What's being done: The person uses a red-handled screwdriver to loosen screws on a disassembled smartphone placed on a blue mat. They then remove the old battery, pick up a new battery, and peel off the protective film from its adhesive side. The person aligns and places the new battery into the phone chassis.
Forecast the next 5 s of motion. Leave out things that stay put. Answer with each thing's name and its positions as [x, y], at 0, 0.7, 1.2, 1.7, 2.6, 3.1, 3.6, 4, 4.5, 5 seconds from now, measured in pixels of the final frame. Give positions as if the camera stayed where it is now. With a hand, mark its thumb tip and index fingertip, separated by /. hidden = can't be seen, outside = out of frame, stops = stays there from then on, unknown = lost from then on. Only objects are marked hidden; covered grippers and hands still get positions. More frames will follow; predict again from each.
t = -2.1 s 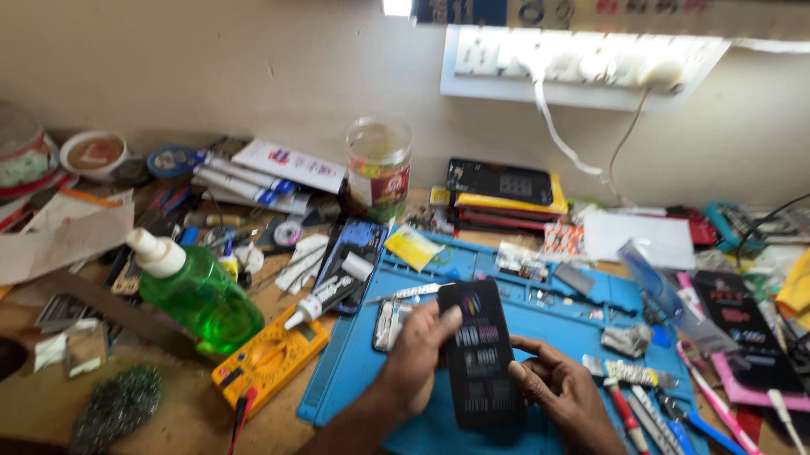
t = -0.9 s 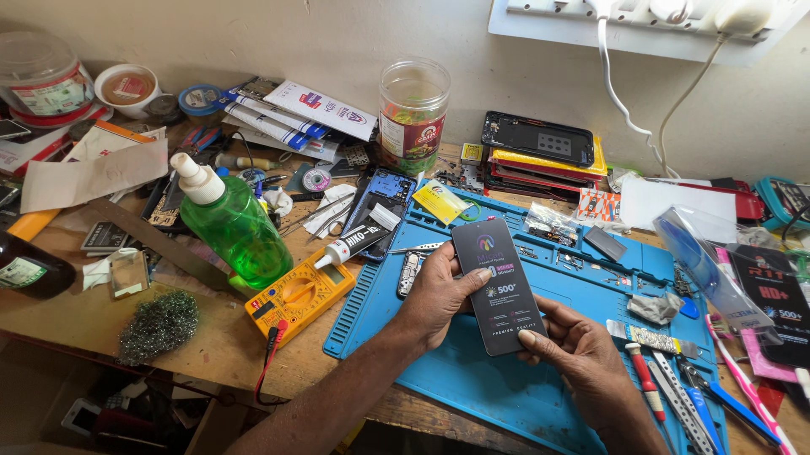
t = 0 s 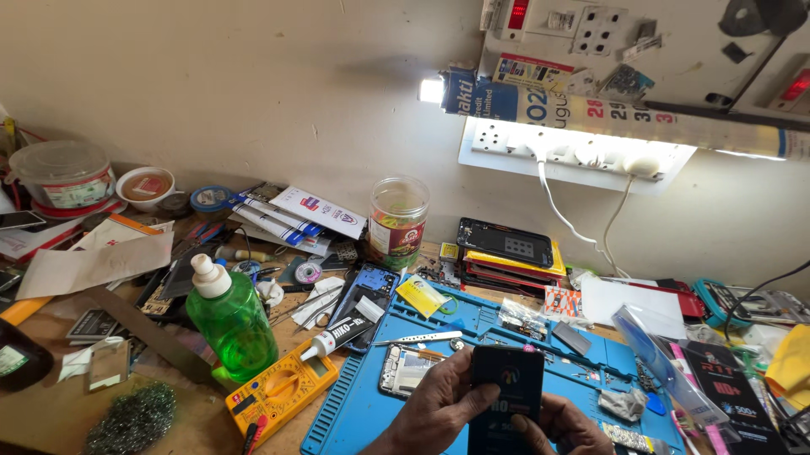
black smartphone with printed screen film and open back: [505, 407] [504, 423] [498, 386] [512, 338] [508, 371] [505, 369] [502, 374] [487, 346] [489, 343] [475, 358]
left hand: [494, 391]/[506, 367] [492, 390]/[510, 375] [485, 344]/[500, 338] [497, 329]/[481, 301] [496, 354]/[500, 353] [495, 355]/[502, 351] [496, 358]/[504, 356] [482, 330]/[489, 331] [475, 329]/[474, 302] [481, 336]/[477, 326]
right hand: [521, 419]/[525, 398] [541, 396]/[540, 380] [508, 388]/[508, 368] [515, 353]/[521, 339] [526, 353]/[521, 331] [522, 358]/[513, 334] [516, 360]/[508, 337] [487, 392]/[494, 336] [501, 366]/[505, 341] [495, 380]/[495, 357]

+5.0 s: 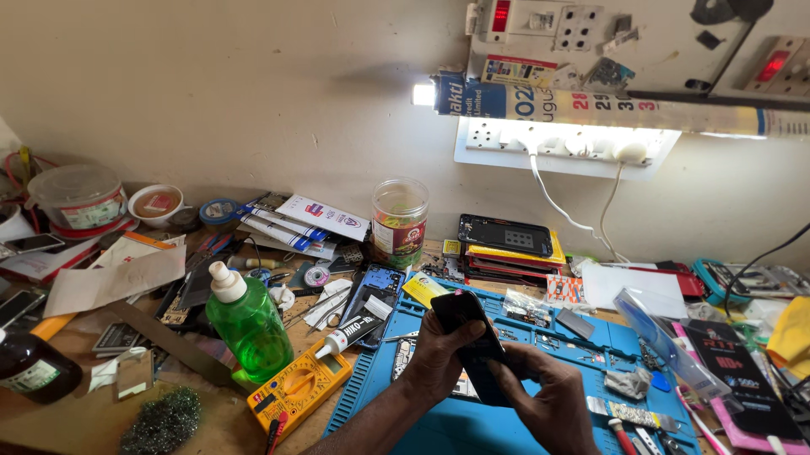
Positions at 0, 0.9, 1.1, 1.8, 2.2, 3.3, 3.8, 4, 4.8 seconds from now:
black smartphone with printed screen film and open back: [477, 349] [493, 374] [493, 374] [490, 374] [490, 374] stops
left hand: [481, 327]/[477, 318] [501, 353]/[495, 336] [501, 353]/[496, 336] [501, 354]/[495, 340] [500, 353]/[494, 338] stops
right hand: [498, 370]/[497, 347] [518, 378]/[507, 377] [518, 377]/[507, 378] [517, 379]/[506, 379] [517, 377]/[506, 379] stops

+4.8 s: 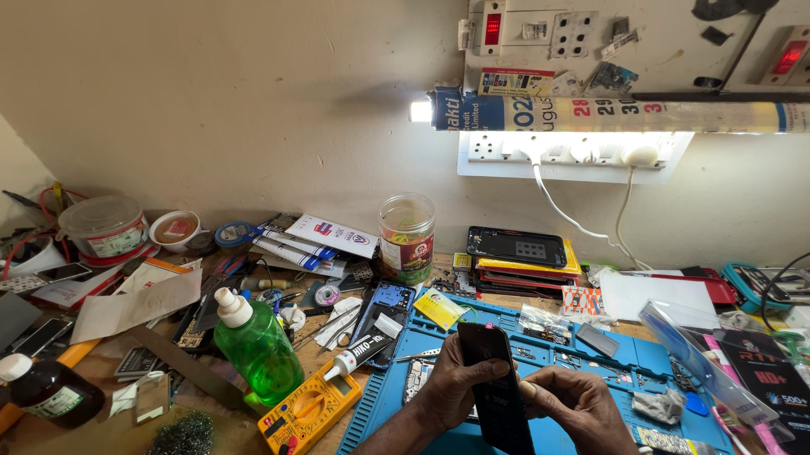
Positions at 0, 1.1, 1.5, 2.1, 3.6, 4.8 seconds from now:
black smartphone with printed screen film and open back: [496, 389] [495, 391] [494, 390] [497, 374] [513, 361] [508, 376]
left hand: [505, 366]/[502, 358] [503, 366]/[500, 356] [503, 365]/[500, 354] [491, 343]/[487, 321] [493, 348]/[504, 320] [511, 353]/[508, 333]
right hand: [532, 390]/[523, 390] [530, 390]/[520, 393] [528, 390]/[521, 391] [522, 384]/[520, 367] [540, 370]/[533, 353] [525, 381]/[525, 374]

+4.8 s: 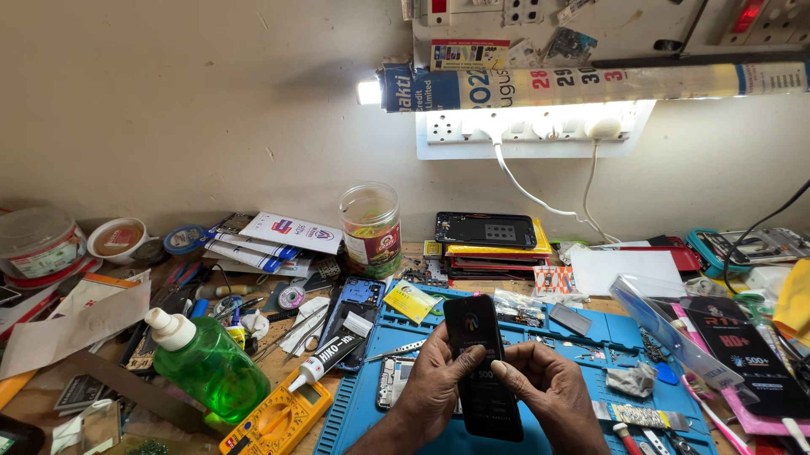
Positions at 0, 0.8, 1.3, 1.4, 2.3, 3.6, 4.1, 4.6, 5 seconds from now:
black smartphone with printed screen film and open back: [482, 368] [468, 355] [483, 341] [484, 341] [507, 380] [480, 360] [467, 362] stops
left hand: [482, 347]/[479, 324] [459, 333]/[463, 313] [468, 351]/[472, 336] [468, 351]/[472, 337] [484, 387]/[478, 374] [465, 336]/[467, 322] stops
right hand: [500, 370]/[500, 363] [488, 380]/[482, 367] [498, 368]/[494, 351] [497, 369]/[495, 350] [526, 364]/[533, 357] [490, 377]/[488, 375] [481, 389]/[478, 370] [483, 392]/[479, 373] [488, 383]/[484, 369]

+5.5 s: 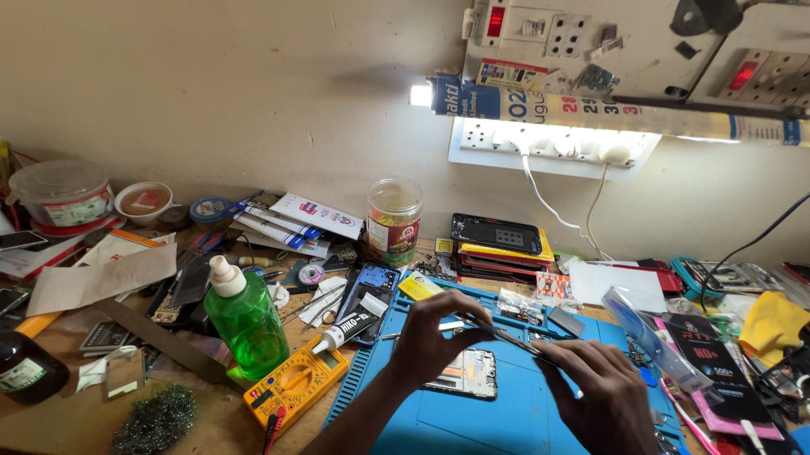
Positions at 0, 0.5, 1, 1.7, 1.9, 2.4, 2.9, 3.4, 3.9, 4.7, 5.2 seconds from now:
black smartphone with printed screen film and open back: [516, 343] [538, 359] [543, 369] [549, 370] [550, 371] [527, 345] [500, 358] [497, 368] stops
left hand: [489, 339]/[486, 319] [506, 368]/[504, 359] [506, 366]/[502, 362] [508, 369]/[498, 365] [513, 373]/[509, 348] [521, 368]/[527, 338] [499, 346]/[496, 328] [499, 350]/[496, 331] [500, 354]/[497, 334] stops
right hand: [542, 367]/[541, 345] [570, 386]/[564, 365] [578, 404]/[567, 380] [580, 410]/[577, 383] [584, 409]/[579, 382] [545, 381]/[545, 358] [512, 386]/[518, 363] [529, 371]/[526, 368] [526, 373]/[520, 372] stops

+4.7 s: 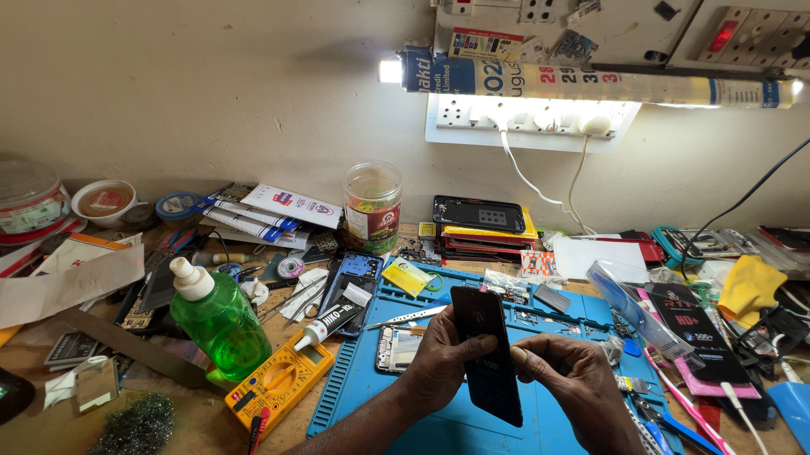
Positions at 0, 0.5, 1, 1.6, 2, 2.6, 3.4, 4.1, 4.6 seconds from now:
black smartphone with printed screen film and open back: [487, 356] [486, 357] [486, 355] [484, 358] [484, 359] [427, 340] [419, 336] [452, 341] [455, 339]
left hand: [490, 341]/[488, 317] [491, 343]/[488, 319] [492, 341]/[490, 316] [491, 346]/[490, 319] [491, 347]/[490, 322] [407, 290]/[430, 300] [403, 284]/[427, 276] [406, 292]/[471, 292] [412, 290]/[472, 293]
right hand: [519, 357]/[513, 356] [520, 359]/[511, 355] [519, 358]/[511, 356] [519, 360]/[510, 360] [518, 361]/[510, 360] [493, 381]/[488, 356] [449, 407]/[475, 343] [473, 318]/[466, 277] [470, 318]/[462, 282]

